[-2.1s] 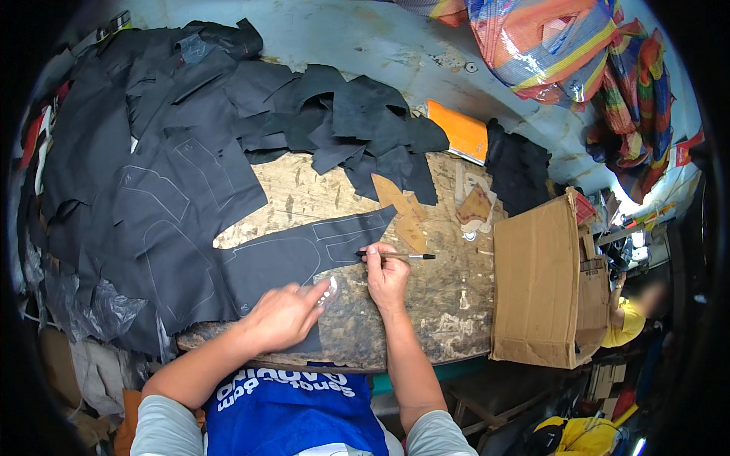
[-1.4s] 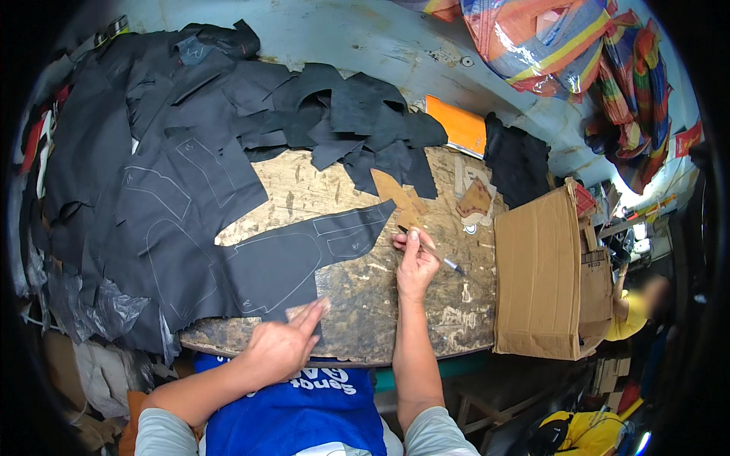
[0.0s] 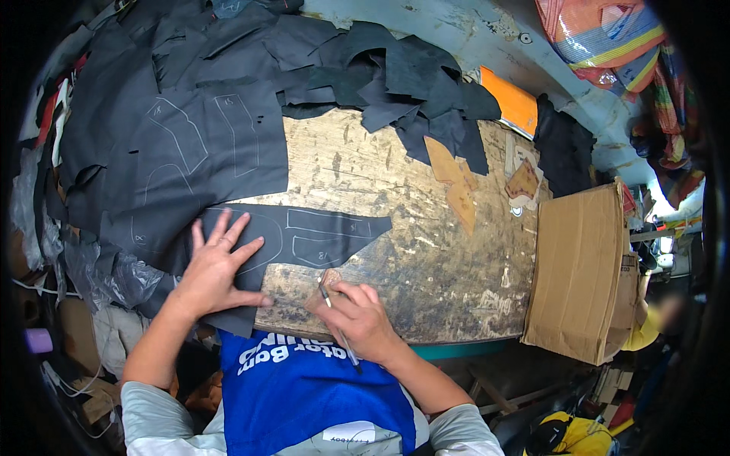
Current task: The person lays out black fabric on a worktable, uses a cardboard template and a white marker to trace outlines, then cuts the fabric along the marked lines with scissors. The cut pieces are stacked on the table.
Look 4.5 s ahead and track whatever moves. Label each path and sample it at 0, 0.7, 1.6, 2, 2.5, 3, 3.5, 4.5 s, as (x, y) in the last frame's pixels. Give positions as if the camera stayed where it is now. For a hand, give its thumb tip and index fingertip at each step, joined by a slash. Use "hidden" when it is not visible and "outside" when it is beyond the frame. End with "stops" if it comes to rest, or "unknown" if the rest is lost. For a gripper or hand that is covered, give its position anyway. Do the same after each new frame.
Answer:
marking pen: (339, 326) (355, 302) (354, 261) (361, 260) (400, 246) (380, 248) (379, 246) (379, 241)
small cardboard template: (331, 282) (321, 303) (318, 249) (320, 249) (322, 249) (322, 249) (323, 247) (262, 241)
left hand: (266, 300)/(261, 245) (302, 309)/(298, 298) (343, 314)/(345, 283) (345, 314)/(339, 274) (347, 313)/(332, 267) (347, 313)/(331, 268) (344, 311)/(331, 269) (255, 254)/(252, 242)
right hand: (327, 317)/(318, 303) (341, 314)/(332, 292) (334, 249)/(343, 238) (343, 246)/(349, 238) (364, 232)/(361, 220) (350, 237)/(352, 236) (338, 261)/(339, 259) (380, 219)/(382, 214)

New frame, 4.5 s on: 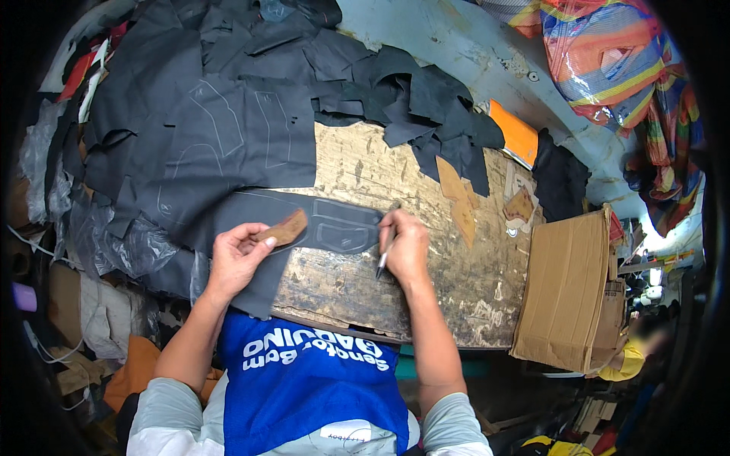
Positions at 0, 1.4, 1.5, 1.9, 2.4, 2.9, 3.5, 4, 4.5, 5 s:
marking pen: (388, 245) (356, 278) (378, 268) (384, 268) (328, 306) (395, 300) (378, 305) (382, 315) (309, 227) (323, 249)
small cardboard template: (282, 230) (323, 288) (326, 284) (342, 276) (343, 278) (328, 281) (287, 262) (361, 291) hidden hidden
black fabric with traced outlines: (234, 194) (260, 206) (260, 206) (260, 206) (260, 206) (260, 206) (260, 206) (260, 206) (255, 203) (289, 247)
left hand: (273, 242)/(272, 230) (366, 359)/(347, 303) (366, 350)/(347, 296) (341, 309)/(341, 294) (331, 268)/(339, 260) (324, 290)/(321, 259) (290, 275)/(281, 257) (318, 303)/(312, 282) (216, 231)/(191, 204) (255, 298)/(243, 242)
right hand: (390, 226)/(392, 221) (328, 279)/(334, 277) (344, 268)/(349, 270) (358, 263)/(360, 265) (314, 305)/(318, 301) (367, 287)/(365, 284) (353, 290)/(352, 289) (373, 283)/(390, 268) (288, 245)/(308, 198) (304, 252)/(296, 205)

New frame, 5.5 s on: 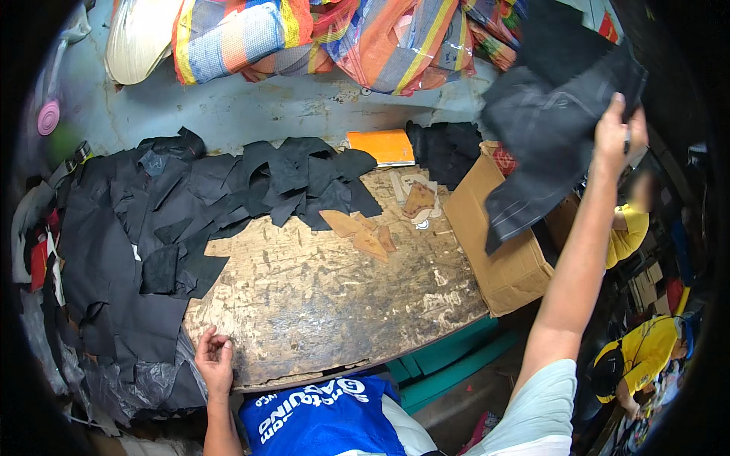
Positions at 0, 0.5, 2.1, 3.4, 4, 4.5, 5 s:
marking pen: (626, 139) hidden hidden hidden hidden hidden (301, 203)
black fabric with traced outlines: (553, 114) (560, 197) hidden hidden hidden hidden hidden
bunch of black fabric scraps: (303, 177) (303, 177) (303, 177) (303, 177) (244, 165) (148, 251) (162, 254)
blue-handled scissors: hidden hidden hidden hidden hidden (251, 176) (285, 198)
white and brown cardboard templates: (417, 197) (417, 197) (414, 187) (419, 230) stops
left hand: (228, 344)/(213, 325) (237, 346)/(228, 331) (261, 362)/(256, 356) (260, 263)/(265, 266) (213, 198)/(223, 183) (166, 273)/(186, 251) (213, 279)/(246, 258)
right hand: (615, 91)/(624, 91) (581, 156)/(583, 148) (403, 198)/(422, 186) (337, 191)/(370, 170) (256, 165)/(270, 144) (193, 206)/(196, 211) (287, 212)/(298, 203)

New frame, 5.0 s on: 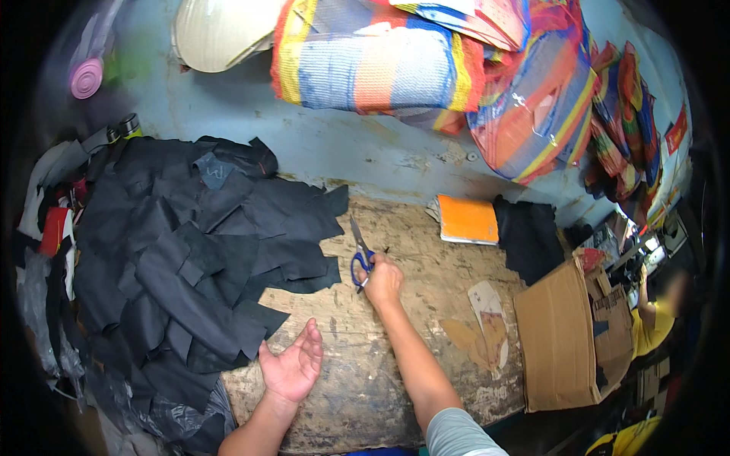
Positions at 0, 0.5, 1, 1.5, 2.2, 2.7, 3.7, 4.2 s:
marking pen: (376, 262) (451, 394) hidden hidden hidden hidden (480, 224) (479, 221)
blue-handled scissors: (362, 254) (430, 362) stops
open cardboard box: (573, 333) (573, 333) (568, 334) (563, 319) (558, 294) stops
left hand: (264, 329)/(310, 319) (298, 328)/(318, 330) (310, 335)/(322, 333) (307, 335)/(320, 333) (302, 336)/(317, 332) (305, 338)/(321, 334) (308, 347)/(324, 340) (306, 348)/(322, 342)
right hand: (358, 268)/(372, 261) (438, 383)/(447, 374) (596, 400)/(584, 387) (589, 365)/(577, 354) (587, 352)/(576, 343) (519, 382)/(513, 374) (472, 213)/(472, 220) (471, 214)/(471, 222)

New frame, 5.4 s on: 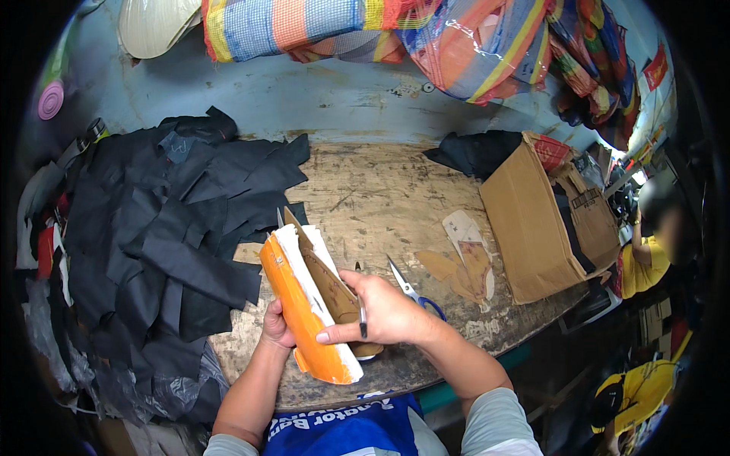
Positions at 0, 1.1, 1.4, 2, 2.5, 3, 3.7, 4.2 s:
marking pen: (362, 306) hidden hidden hidden hidden hidden hidden (548, 299)
open cardboard box: (547, 219) (547, 219) (547, 219) (547, 219) (547, 219) (557, 236) (527, 179) (527, 187)
orange notebook: (310, 306) (477, 353) (533, 346) (543, 335) (540, 338) (532, 349) (538, 321) (530, 290)
left hand: (278, 302)/(307, 278) (320, 311)/(330, 282) (382, 276)/(378, 259) (468, 182)/(430, 161) (507, 163)/(481, 152) (554, 197)/(566, 162) (517, 151)/(493, 134) (503, 240)/(486, 205)
right hand: (318, 337)/(325, 281) (502, 357)/(503, 342) (546, 352)/(547, 347) (558, 328)/(561, 328) (562, 332)/(564, 331) (557, 316)/(561, 315) (552, 321)/(554, 315) (540, 280)/(572, 286)

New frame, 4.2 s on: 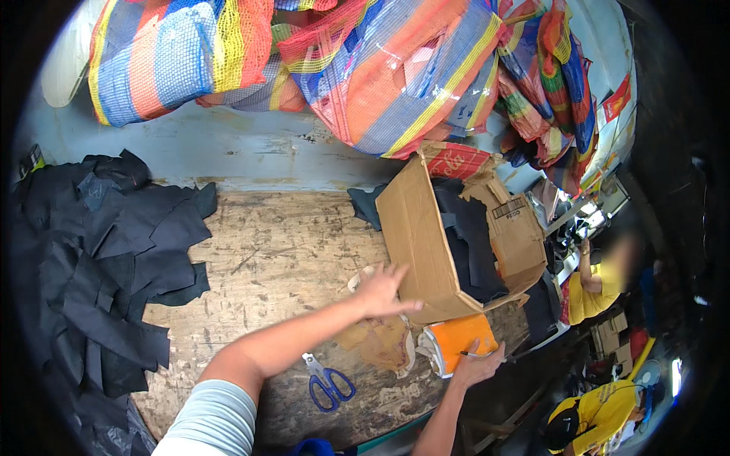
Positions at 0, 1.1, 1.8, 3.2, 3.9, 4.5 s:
marking pen: (479, 355) (355, 355) (373, 346) hidden (345, 412) (433, 400)
orange notebook: (460, 343) (460, 372) stops
tan cardboard templates: (359, 337) (306, 338) (347, 325) (352, 334) stops
white and brown cardboard templates: (391, 331) (349, 307) (376, 319) (371, 334) stops
plain black fabric sheet: hidden hidden hidden (152, 363) (242, 396) (220, 401)
left hand: (422, 305)/(407, 262) (284, 349)/(262, 312) (226, 446)/(209, 426) (57, 347)/(67, 324) (171, 394)/(163, 372) (132, 416)/(119, 369)
right hand: (470, 335)/(506, 340) (316, 382)/(343, 336) (345, 346)/(364, 326) (236, 400)/(252, 351) (329, 387)/(333, 384) (401, 387)/(409, 382)

